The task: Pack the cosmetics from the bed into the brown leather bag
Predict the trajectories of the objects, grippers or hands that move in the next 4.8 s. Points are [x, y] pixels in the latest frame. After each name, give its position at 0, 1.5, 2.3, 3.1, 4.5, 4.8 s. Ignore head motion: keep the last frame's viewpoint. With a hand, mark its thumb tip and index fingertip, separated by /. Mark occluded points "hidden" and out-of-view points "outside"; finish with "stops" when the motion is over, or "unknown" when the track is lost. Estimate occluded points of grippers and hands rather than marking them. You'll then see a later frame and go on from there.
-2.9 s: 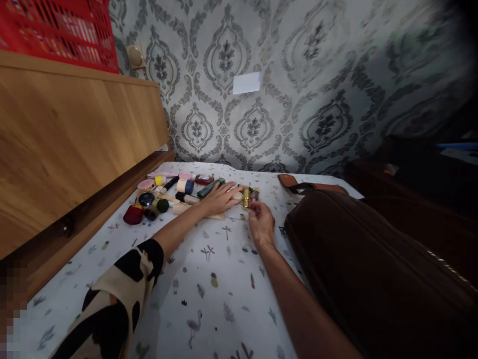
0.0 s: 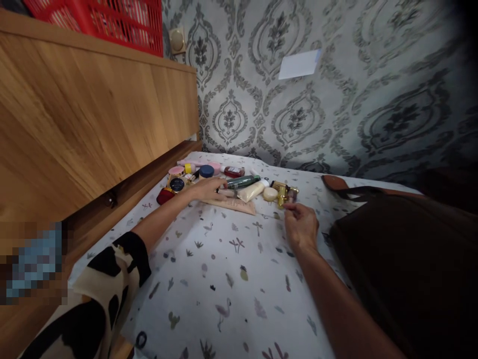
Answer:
cream jar with blue lid: [206, 173] [206, 173] [206, 173] [206, 173] [246, 228] [243, 230]
long peach cosmetic tube: [232, 205] [261, 205] [248, 209] [250, 204] [256, 208] [256, 208]
left hand: [225, 200]/[226, 190] [249, 204]/[250, 199] [204, 200]/[207, 202] [224, 183]/[229, 177] [234, 208]/[234, 215] [243, 228]/[240, 218]

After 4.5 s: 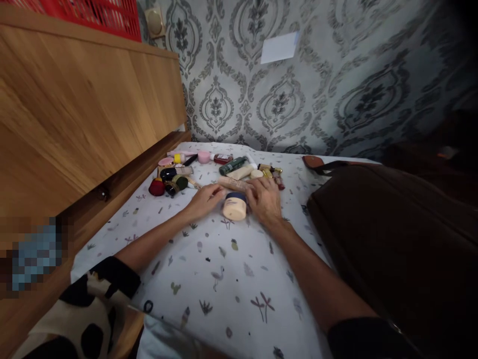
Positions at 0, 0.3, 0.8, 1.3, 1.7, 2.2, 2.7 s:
left hand: [223, 190]/[224, 197] [232, 207]/[230, 199] [235, 224]/[236, 202] [236, 214]/[234, 203] [225, 196]/[230, 206] [231, 215]/[233, 197] [232, 212]/[231, 198]
right hand: [246, 186]/[243, 185] [238, 191]/[234, 202] [245, 206]/[239, 199] [242, 216]/[243, 200] [234, 223]/[241, 193] [242, 212]/[242, 201] [236, 216]/[240, 197]

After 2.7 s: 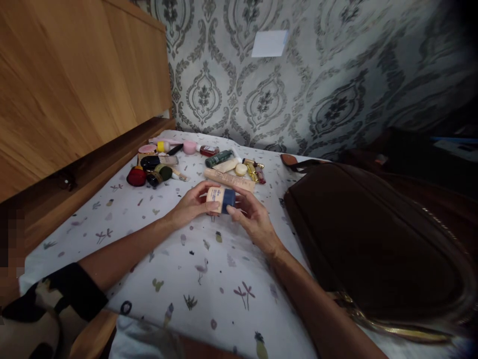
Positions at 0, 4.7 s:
right hand: [226, 207]/[228, 189] [209, 214]/[220, 202]

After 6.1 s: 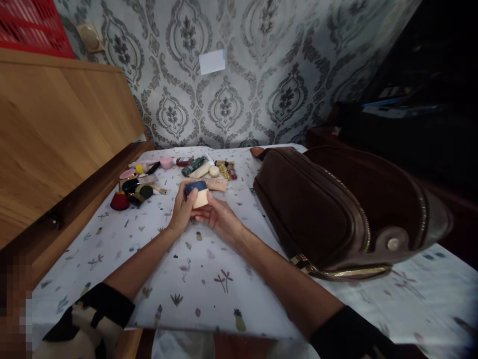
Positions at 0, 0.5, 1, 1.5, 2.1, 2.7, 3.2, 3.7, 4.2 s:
cream jar with blue lid: [196, 193] [203, 197] [199, 204] [275, 152] [417, 155] [386, 145] [331, 175] [299, 188] [300, 189]
left hand: [196, 188]/[198, 184] [207, 195]/[208, 185] [189, 181]/[193, 192] [241, 165]/[240, 168] [342, 211]/[348, 199] [341, 216]/[350, 198] stops
right hand: [205, 190]/[196, 202] [209, 189]/[205, 199] [198, 202]/[200, 195] [299, 143]/[275, 137] [471, 131]/[408, 145] [446, 114]/[374, 140] [320, 174]/[330, 165] [299, 206]/[301, 185] [302, 210]/[299, 190]

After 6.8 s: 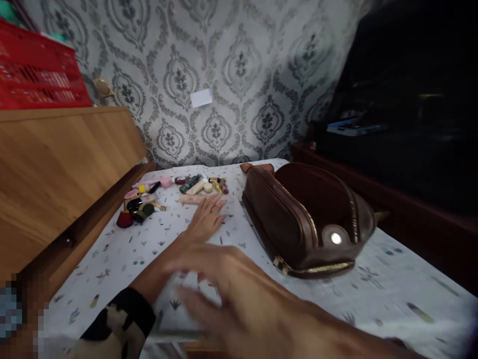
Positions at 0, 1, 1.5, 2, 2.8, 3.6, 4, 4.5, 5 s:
long peach cosmetic tube: [196, 199] [203, 201] [199, 213] [203, 210] [206, 202] stops
foundation bottle with black cap: hidden [147, 199] [147, 199] [147, 199] [172, 198] stops
left hand: [224, 214]/[227, 201] [185, 198]/[185, 200] [194, 200]/[196, 207] [190, 202]/[194, 205] [171, 205]/[173, 200] [159, 198]/[156, 193] [138, 198]/[133, 198] [134, 203]/[130, 200] [136, 201]/[132, 204]

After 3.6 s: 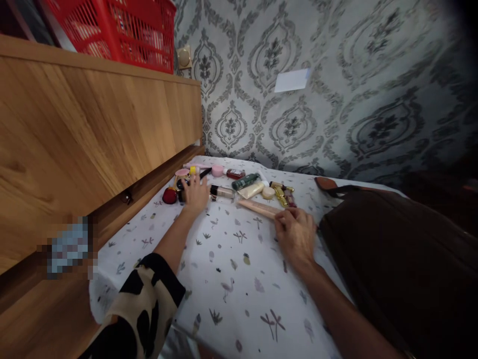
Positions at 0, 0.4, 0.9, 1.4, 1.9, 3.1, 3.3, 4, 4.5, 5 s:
foundation bottle with black cap: [222, 191] [222, 191] [222, 191] [222, 191] [222, 191] [222, 191] [222, 191] [229, 194] [232, 197] [236, 201]
left hand: [209, 186]/[206, 179] [188, 179]/[182, 177] [183, 182]/[180, 178] [186, 181]/[181, 182] [178, 184]/[174, 180] [180, 182]/[174, 182] [178, 182]/[172, 181] [224, 198]/[224, 189] [225, 200]/[225, 198] [235, 188]/[233, 185]

